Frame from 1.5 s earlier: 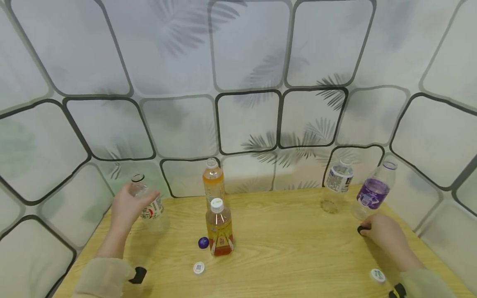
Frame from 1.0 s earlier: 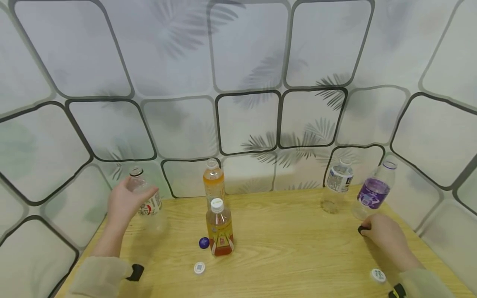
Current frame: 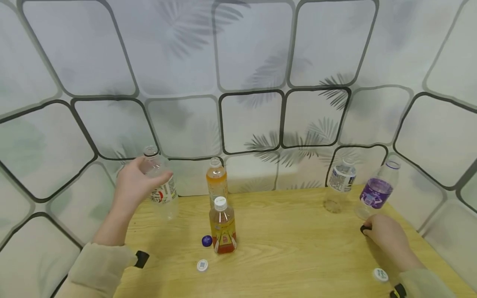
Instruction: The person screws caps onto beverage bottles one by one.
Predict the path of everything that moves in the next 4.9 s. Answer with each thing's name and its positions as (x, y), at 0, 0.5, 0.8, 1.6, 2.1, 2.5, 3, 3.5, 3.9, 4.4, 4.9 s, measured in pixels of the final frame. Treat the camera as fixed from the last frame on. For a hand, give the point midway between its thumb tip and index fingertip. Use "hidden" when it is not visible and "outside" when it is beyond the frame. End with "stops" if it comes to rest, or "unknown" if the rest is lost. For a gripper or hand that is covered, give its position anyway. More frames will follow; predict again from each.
clear plastic bottle with white, red and green label: (162, 185) (169, 183) (173, 182) (194, 191) (213, 203) (228, 211) (242, 221) (249, 231) (254, 238) (257, 243) (255, 244)
left hand: (162, 166) (172, 162) (177, 160) (202, 167) (221, 181) (240, 190) (253, 203) (259, 212) (263, 223) (267, 229) (265, 230)

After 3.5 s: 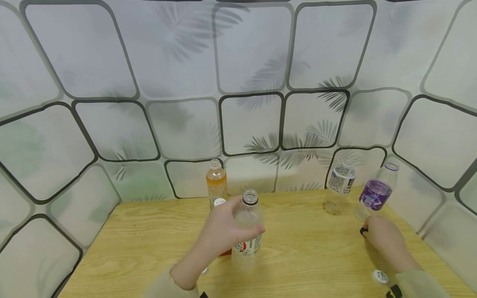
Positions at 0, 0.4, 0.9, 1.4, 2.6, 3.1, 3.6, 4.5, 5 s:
clear plastic bottle with white, red and green label: (248, 233) (254, 239) (257, 245) stops
black bottle cap: (364, 231) (364, 231) (363, 231) (363, 231) (351, 223) (327, 214) (306, 212) (271, 217) (266, 212)
left hand: (258, 214) (263, 224) (266, 231) stops
right hand: (363, 233) (363, 233) (363, 233) (363, 233) (350, 227) (324, 217) (304, 215) (269, 215) (265, 211)

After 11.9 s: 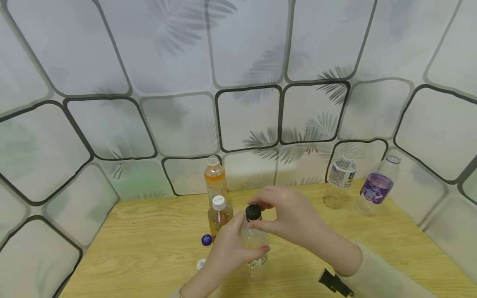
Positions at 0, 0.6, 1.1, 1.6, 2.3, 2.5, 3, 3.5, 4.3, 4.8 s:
right hand: (249, 215) (251, 210) (248, 213) (250, 207) (248, 204) (247, 209) (248, 205) (247, 214) (252, 213) (248, 210)

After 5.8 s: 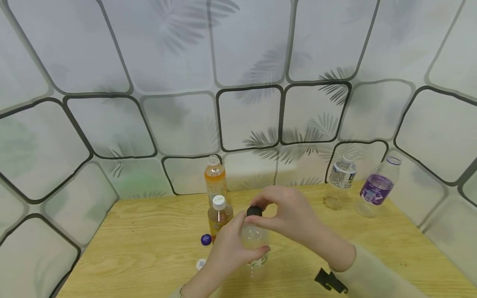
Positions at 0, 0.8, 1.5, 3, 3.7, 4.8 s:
right hand: (249, 214) (249, 216) (249, 214) (250, 214) (249, 214) (253, 231)

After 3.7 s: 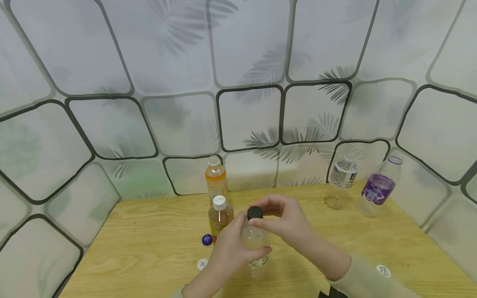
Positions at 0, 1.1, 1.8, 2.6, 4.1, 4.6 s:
clear plastic bottle with white, red and green label: (256, 243) (256, 243) (256, 245) (253, 232) (247, 219) (246, 218)
black bottle cap: (255, 213) (255, 214) (255, 214) (256, 200) (246, 187) (246, 185)
left hand: (264, 228) (262, 230) (253, 233) (247, 218) (240, 203) (239, 201)
right hand: (249, 214) (254, 231) (255, 233) (255, 218) (250, 202) (250, 200)

